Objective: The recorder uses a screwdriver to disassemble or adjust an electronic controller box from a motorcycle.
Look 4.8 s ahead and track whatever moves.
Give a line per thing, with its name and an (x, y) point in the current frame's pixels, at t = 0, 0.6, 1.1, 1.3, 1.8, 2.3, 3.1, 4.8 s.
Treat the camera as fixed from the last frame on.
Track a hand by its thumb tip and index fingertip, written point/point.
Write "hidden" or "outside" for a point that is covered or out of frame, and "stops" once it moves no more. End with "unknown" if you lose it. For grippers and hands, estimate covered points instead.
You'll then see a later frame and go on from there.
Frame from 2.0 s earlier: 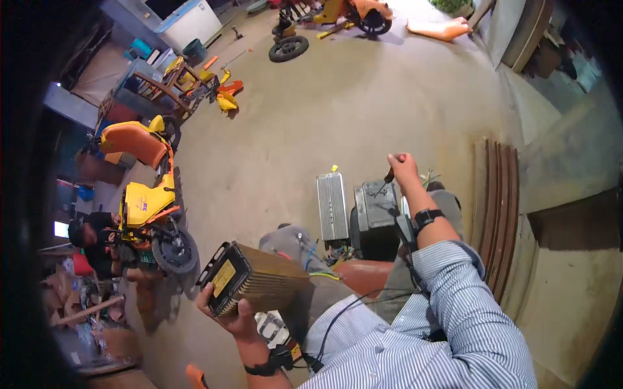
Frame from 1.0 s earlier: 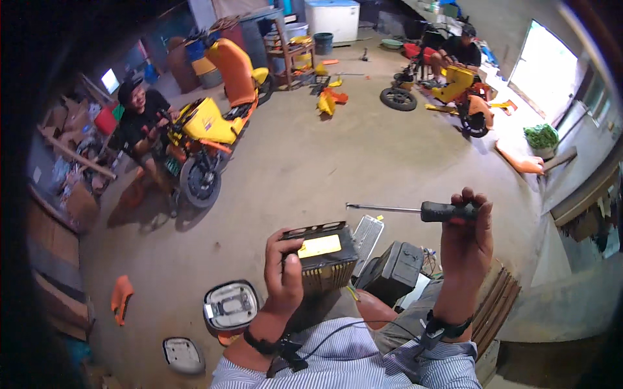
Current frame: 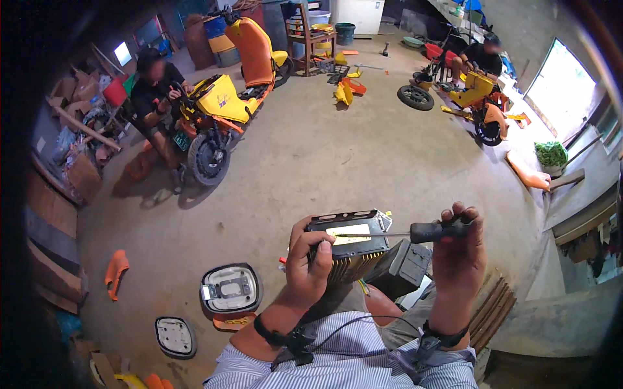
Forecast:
finned controller box with yellow label: (350, 245) (355, 248) (358, 249) (359, 250) (360, 249) (354, 253) (344, 258) (370, 260)
black and red screwdriver: (417, 232) (420, 237) (422, 237) (417, 228) (398, 201) (424, 182) (398, 196) (392, 218)
left hand: (328, 246)/(329, 237) (339, 253)/(336, 243) (344, 257)/(342, 246) (349, 258)/(346, 247) (349, 258)/(347, 251) (354, 280)/(343, 255) (322, 276)/(327, 264) (356, 276)/(357, 253)
right hand: (483, 223)/(470, 212) (490, 225)/(476, 210) (493, 224)/(479, 201) (475, 216)/(464, 161) (406, 166)/(415, 110) (472, 129)/(462, 110) (440, 154)/(443, 138) (458, 188)/(473, 119)

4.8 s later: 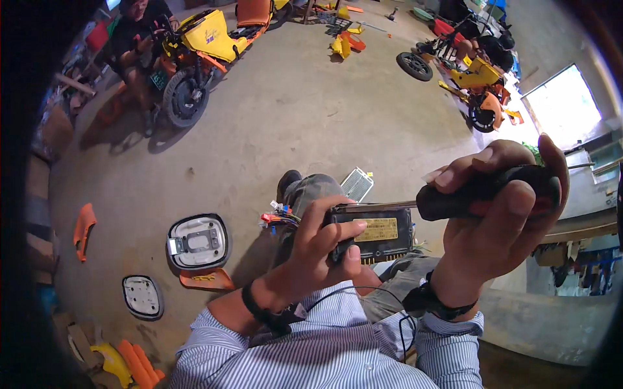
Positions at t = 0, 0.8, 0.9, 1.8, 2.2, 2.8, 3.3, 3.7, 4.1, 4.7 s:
finned controller box with yellow label: (375, 233) (373, 235) (373, 235) (374, 233) (375, 231) (373, 229) (372, 225) (367, 223) (367, 220) (366, 214)
black and red screwdriver: (443, 202) (441, 200) (439, 200) (447, 238) (428, 241) (417, 225) (403, 164) (357, 146) (357, 143) (355, 131)
left hand: (356, 249)/(361, 224) (357, 252)/(362, 225) (356, 252)/(362, 225) (357, 251)/(362, 224) (359, 247)/(364, 220) (358, 246)/(363, 218) (357, 240)/(358, 213) (352, 237)/(355, 211) (351, 232)/(353, 208) (351, 224)/(351, 203)
right hand: (543, 201)/(544, 126) (544, 198)/(543, 127) (541, 196)/(542, 125) (514, 344)/(592, 208) (487, 360)/(583, 227) (488, 288)/(565, 154) (443, 103)/(519, 46) (439, 106)/outside (354, 81)/outside (339, 45)/(347, 26)

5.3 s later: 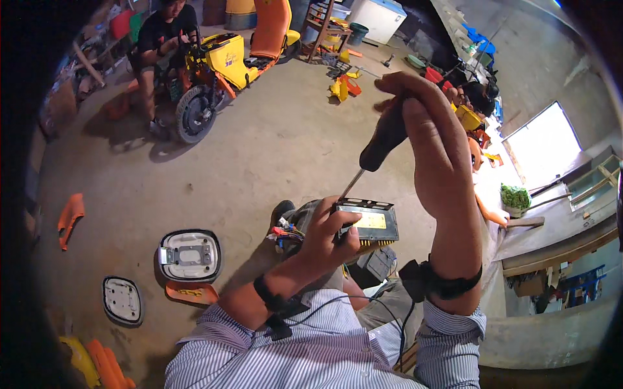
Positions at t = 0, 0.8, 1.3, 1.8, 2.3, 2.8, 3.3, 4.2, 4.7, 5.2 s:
black and red screwdriver: (377, 151) (386, 156) (367, 150) (370, 143) (364, 145) (371, 144) (375, 144) (374, 145) (373, 149) (377, 147)
left hand: (355, 233)/(357, 216) (348, 237)/(351, 221) (343, 220)/(345, 207) (349, 226)/(352, 212) stops
right hand: (393, 102)/(391, 89) (378, 119)/(392, 89) (376, 105)/(378, 86) (375, 104)/(370, 77) (367, 106)/(368, 71) (371, 104)/(384, 79) (377, 99)/(377, 75) (374, 96)/(373, 78) (369, 108)/(370, 76) (373, 109)/(375, 86)

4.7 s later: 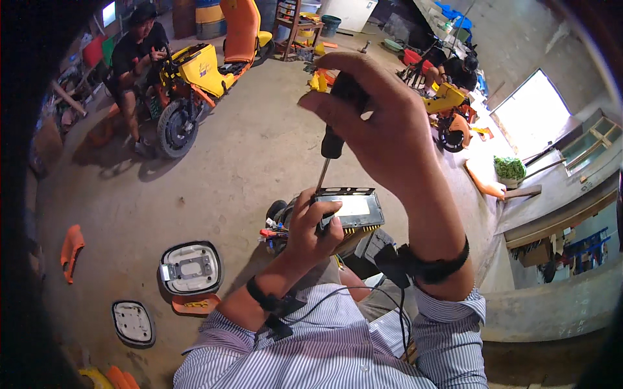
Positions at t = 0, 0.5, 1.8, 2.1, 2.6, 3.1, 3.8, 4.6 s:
black and red screwdriver: (334, 139) (338, 136) (336, 139) (335, 141) (335, 143) (321, 142) (338, 148) (356, 146)
right hand: (323, 98)/(321, 66) (325, 99)/(327, 75) (337, 106)/(332, 63) (328, 98)/(327, 67) (314, 110)/(324, 74) (302, 111)/(320, 84) (314, 96)/(307, 62) (333, 118)/(313, 101)

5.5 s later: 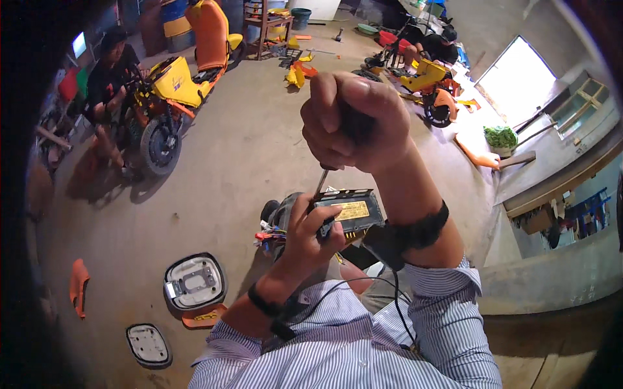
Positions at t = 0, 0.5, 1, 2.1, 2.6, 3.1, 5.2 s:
finned controller box with yellow label: (349, 216) (350, 215) (334, 211) (346, 226) (343, 213) (343, 209) (331, 219)
black and red screwdriver: (346, 141) (326, 144) (447, 155) (340, 202) (377, 226) (394, 221) (411, 187)
left hand: (340, 227)/(337, 208) (338, 224)/(337, 206) (321, 214)/(318, 197) (346, 218)/(339, 185) (342, 204)/(324, 175) (345, 197)/(320, 170) (343, 196)/(341, 179)
right hand: (349, 83)/(328, 124) (330, 62)/(320, 105) (499, 121)/(472, 124) (331, 210)/(332, 182) (389, 216)/(387, 218) (406, 203)/(404, 208) (463, 178)/(452, 176)

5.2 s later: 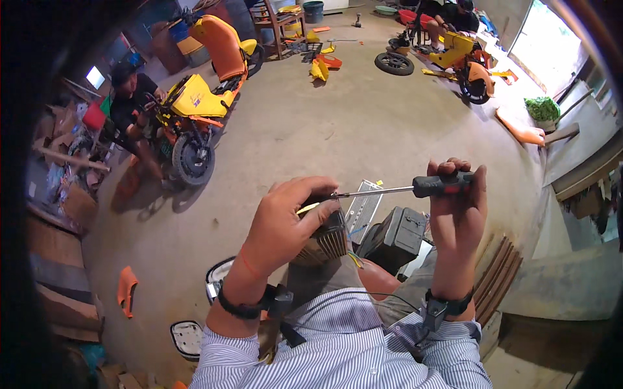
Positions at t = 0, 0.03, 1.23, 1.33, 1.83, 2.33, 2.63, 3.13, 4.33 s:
finned controller box with yellow label: (321, 233) (321, 234) (327, 237) (328, 236) (332, 234) (337, 229) (345, 236) (352, 236) (347, 230)
black and red screwdriver: (421, 187) (420, 187) (431, 193) (429, 199) (434, 185) (435, 209) (429, 222) (424, 229) (387, 182)
left hand: (334, 208)/(332, 188) (334, 207)/(332, 189) (340, 209)/(337, 198) (340, 210)/(338, 199) (343, 215)/(343, 196) (344, 216)/(342, 192) (342, 220)/(350, 202) (347, 224)/(355, 205) (343, 211)/(350, 193)
right hand: (487, 170)/(470, 169) (486, 171)/(470, 170) (509, 193)/(497, 173) (501, 209)/(497, 180) (514, 170)/(495, 149) (534, 170)/(501, 152) (539, 186)/(498, 155) (536, 202)/(490, 167) (386, 144)/(398, 61)

